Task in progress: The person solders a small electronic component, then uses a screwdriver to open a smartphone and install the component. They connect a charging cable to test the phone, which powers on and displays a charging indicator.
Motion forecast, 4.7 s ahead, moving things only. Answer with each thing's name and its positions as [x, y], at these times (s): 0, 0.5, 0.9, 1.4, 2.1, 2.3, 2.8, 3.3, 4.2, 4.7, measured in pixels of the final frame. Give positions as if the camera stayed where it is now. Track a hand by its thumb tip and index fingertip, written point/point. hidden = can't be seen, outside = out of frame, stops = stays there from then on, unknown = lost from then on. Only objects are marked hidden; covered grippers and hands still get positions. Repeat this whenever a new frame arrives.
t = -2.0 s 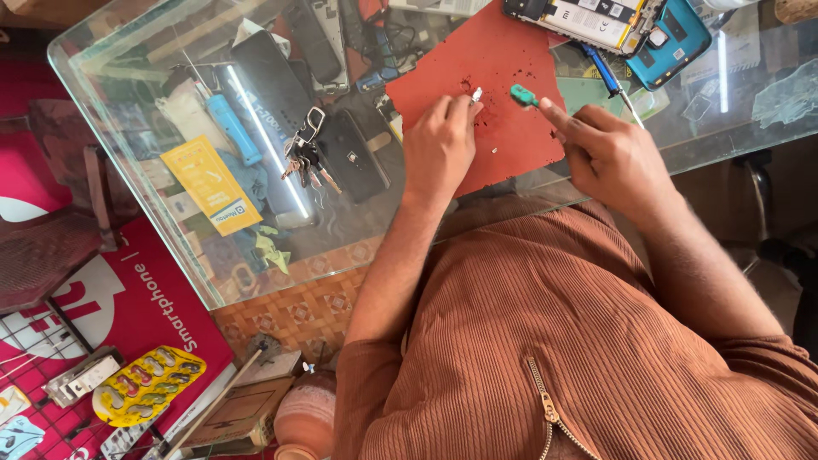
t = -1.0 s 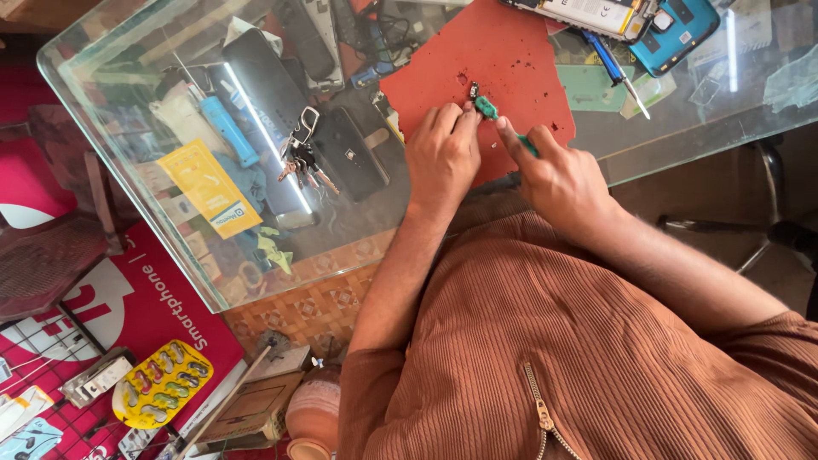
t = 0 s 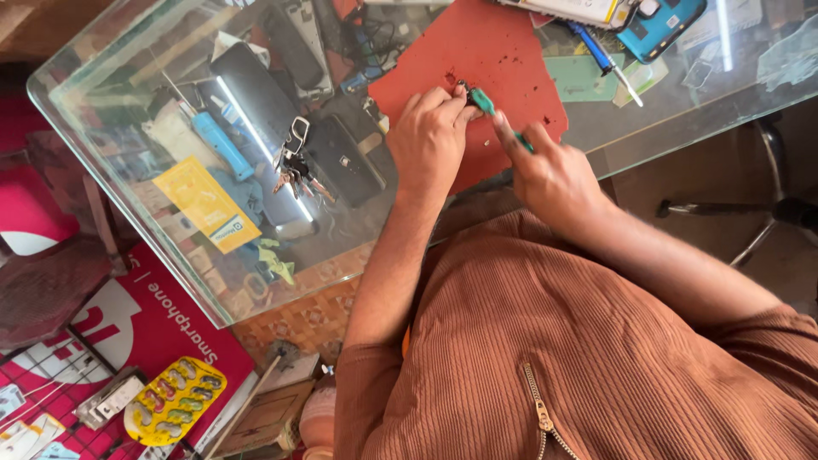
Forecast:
green toothbrush: [509, 128] [487, 110] [504, 133] [510, 134] [492, 111] [506, 128] [517, 146] [510, 103] [500, 168] [502, 115]
small circuit board: [467, 95] [455, 96] [458, 97] [462, 96] [459, 94] [461, 92] [454, 90] [462, 95] [447, 96] [458, 108]
left hand: [473, 103]/[464, 105] [468, 107]/[453, 99] [462, 107]/[449, 101] [465, 110]/[451, 98] [468, 108]/[456, 100] [468, 106]/[455, 93] [467, 91]/[449, 89] [461, 106]/[453, 82] [447, 105]/[429, 81] [458, 117]/[442, 104]
right hand: [517, 152]/[492, 104] [510, 148]/[479, 105] [523, 166]/[491, 123] [524, 158]/[494, 112] [510, 147]/[480, 101] [522, 161]/[491, 114] [533, 175]/[502, 150] [526, 141]/[499, 102] [520, 188]/[476, 159] [522, 146]/[489, 108]

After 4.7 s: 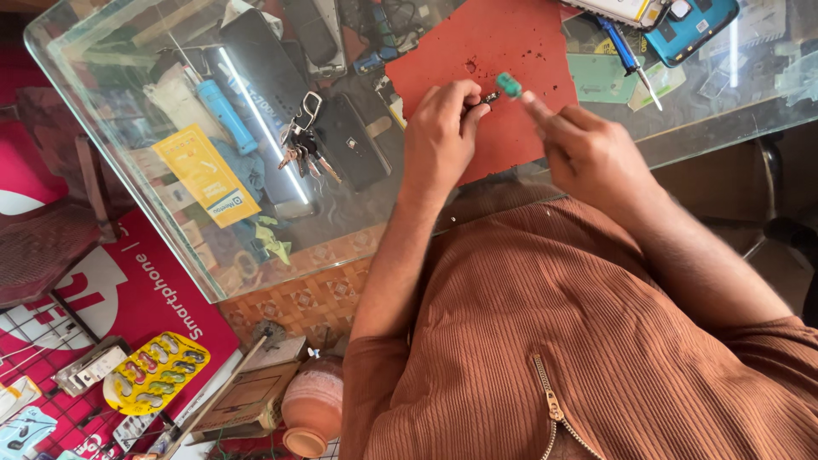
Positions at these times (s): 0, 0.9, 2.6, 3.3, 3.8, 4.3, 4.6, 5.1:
green toothbrush: [537, 109] [511, 113] [617, 86] stops
small circuit board: [487, 98] [482, 100] [715, 53] [677, 39] [588, 102] [555, 99] [550, 118] hidden
opened smartphone with exposed battery: [617, 5] [617, 5] outside outside [520, 156] [545, 175] [549, 183] [568, 175]
left hand: [485, 108]/[472, 93] [480, 103]/[477, 100] [566, 37]/outside [525, 50]/outside [499, 142]/[509, 101] [517, 154]/[532, 104] [524, 142]/[547, 117] [546, 146]/[539, 151]
right hand: [550, 142]/[521, 101] [529, 153]/[502, 106] [730, 61]/[732, 64] [691, 46]/[695, 39] [609, 111]/[624, 81] [588, 112]/[590, 90] [588, 121]/[582, 104] [582, 140]/[618, 109]

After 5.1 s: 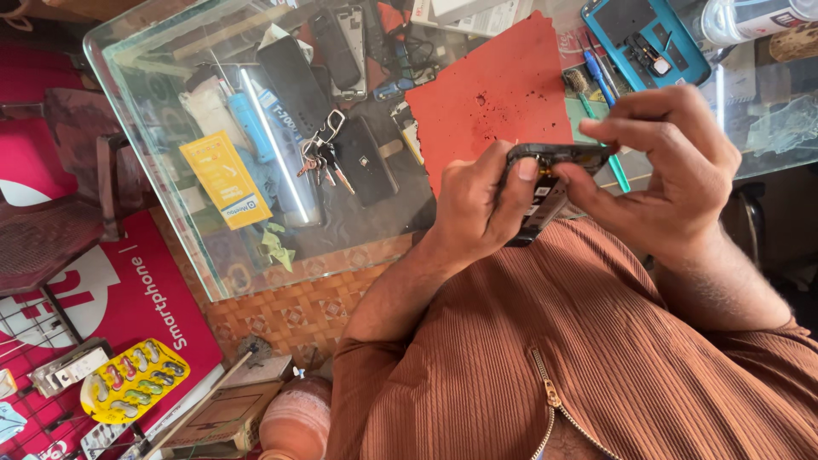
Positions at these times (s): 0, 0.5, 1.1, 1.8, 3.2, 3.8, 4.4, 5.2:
small circuit board: hidden hidden hidden hidden [565, 106] [563, 103] [539, 147] [529, 149]
opened smartphone with exposed battery: [547, 185] [552, 199] [542, 239] [543, 188] [555, 176] [544, 174] [532, 195] [518, 198]
left hand: [531, 165]/[526, 171] [532, 183]/[530, 187] [529, 245]/[534, 208] [513, 184]/[525, 171] [495, 196]/[522, 136] [498, 192]/[517, 136] [498, 169]/[520, 160] [508, 161]/[511, 174]
right hand: [561, 162]/[589, 137] [571, 184]/[583, 157] [554, 245]/[576, 215] [531, 187]/[557, 152] [573, 117]/[579, 99] [559, 113]/[567, 95] [539, 157]/[556, 128] [520, 149]/[523, 152]

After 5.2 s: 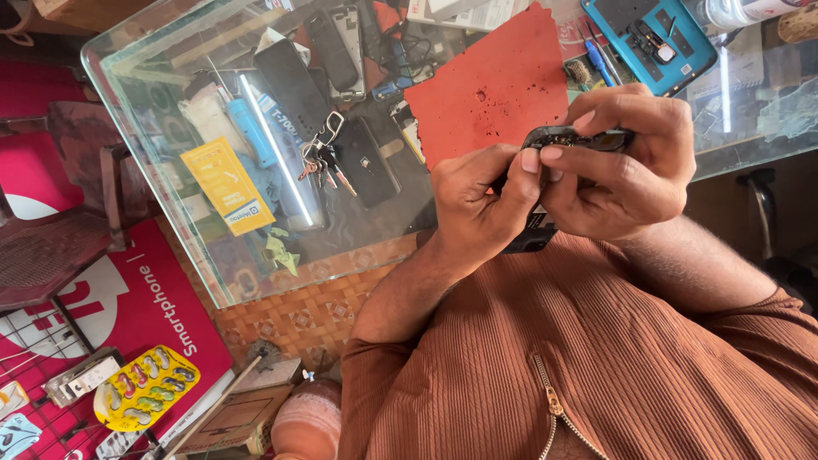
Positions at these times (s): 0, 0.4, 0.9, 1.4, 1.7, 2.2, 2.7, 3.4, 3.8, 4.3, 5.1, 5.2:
opened smartphone with exposed battery: [547, 192] [563, 183] [575, 194] [578, 202] [580, 209] [580, 223] [579, 227] [571, 224] [561, 200] [556, 193] stops
left hand: [536, 153]/[537, 167] [536, 176]/[535, 177] [558, 207]/[543, 192] [562, 218]/[542, 195] [563, 223]/[541, 205] [565, 239]/[543, 211] [566, 244]/[541, 209] [553, 241]/[536, 207] [531, 215]/[521, 196] [520, 203]/[512, 191] stops
right hand: [547, 140]/[552, 142] [580, 173]/[583, 126] [575, 199]/[580, 171] [580, 202]/[580, 179] [578, 211]/[578, 186] [580, 223]/[577, 196] [571, 232]/[575, 199] [565, 230]/[568, 196] [562, 217]/[555, 181] [546, 198]/[549, 171] [540, 204]/[549, 174] [540, 204]/[551, 175]

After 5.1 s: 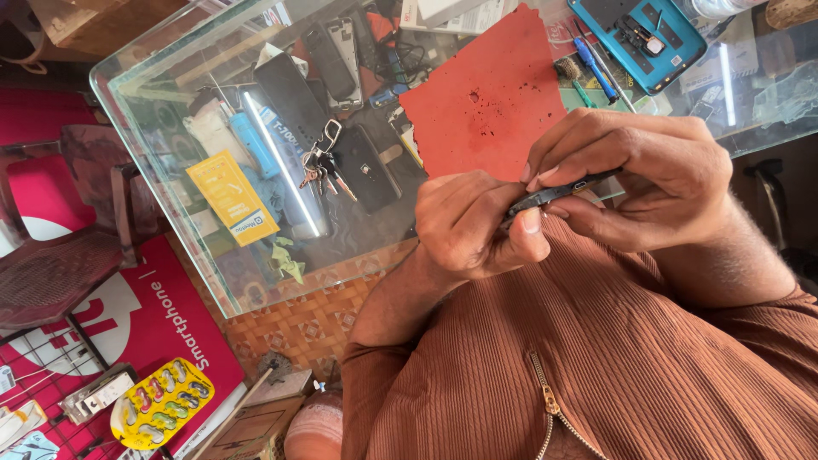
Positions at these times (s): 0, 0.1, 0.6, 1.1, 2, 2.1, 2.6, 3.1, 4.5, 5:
opened smartphone with exposed battery: [562, 192] [559, 192] [540, 184] [537, 176] [509, 192] [511, 181] [499, 197] [394, 274] [131, 261] [46, 185]
left hand: [532, 200]/[519, 191] [532, 200]/[517, 190] [505, 186]/[500, 184] [514, 181]/[515, 155] [503, 196]/[489, 154] [500, 173]/[490, 134] [480, 184]/[471, 164] [361, 267]/[367, 249] [94, 254]/[111, 246] [9, 179]/[31, 174]
right hand: [545, 200]/[554, 171] [546, 201]/[556, 172] [565, 196]/[549, 142] [534, 172]/[543, 153] [515, 180]/[516, 166] [515, 162]/[511, 146] [489, 170]/[479, 167] [385, 214]/[359, 171] [72, 140]/[71, 131] unknown

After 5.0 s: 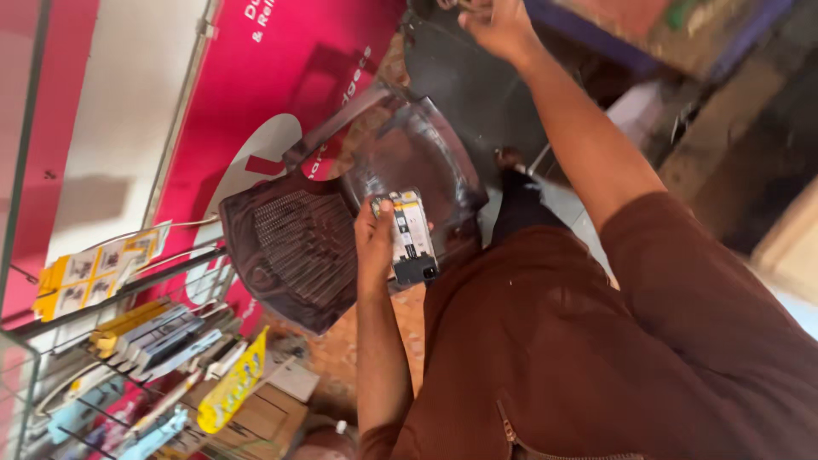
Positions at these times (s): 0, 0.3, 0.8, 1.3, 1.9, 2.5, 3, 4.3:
small circuit board: hidden [408, 171] [470, 87] [475, 95] [484, 108] [491, 97] [496, 93] [503, 93]
opened smartphone with exposed battery: [409, 238] [433, 202] [473, 129] [445, 116] [480, 156] [480, 148] [492, 138] [503, 135]
white charging cable: hidden hidden outside [460, 89] outside outside outside outside
left hand: [387, 201]/[395, 198] [409, 168]/[416, 169] [476, 73]/[485, 60] [403, 69]/[428, 68] [481, 108]/[488, 117] [490, 98]/[487, 109] [501, 100]/[488, 107] [507, 99]/[502, 102]

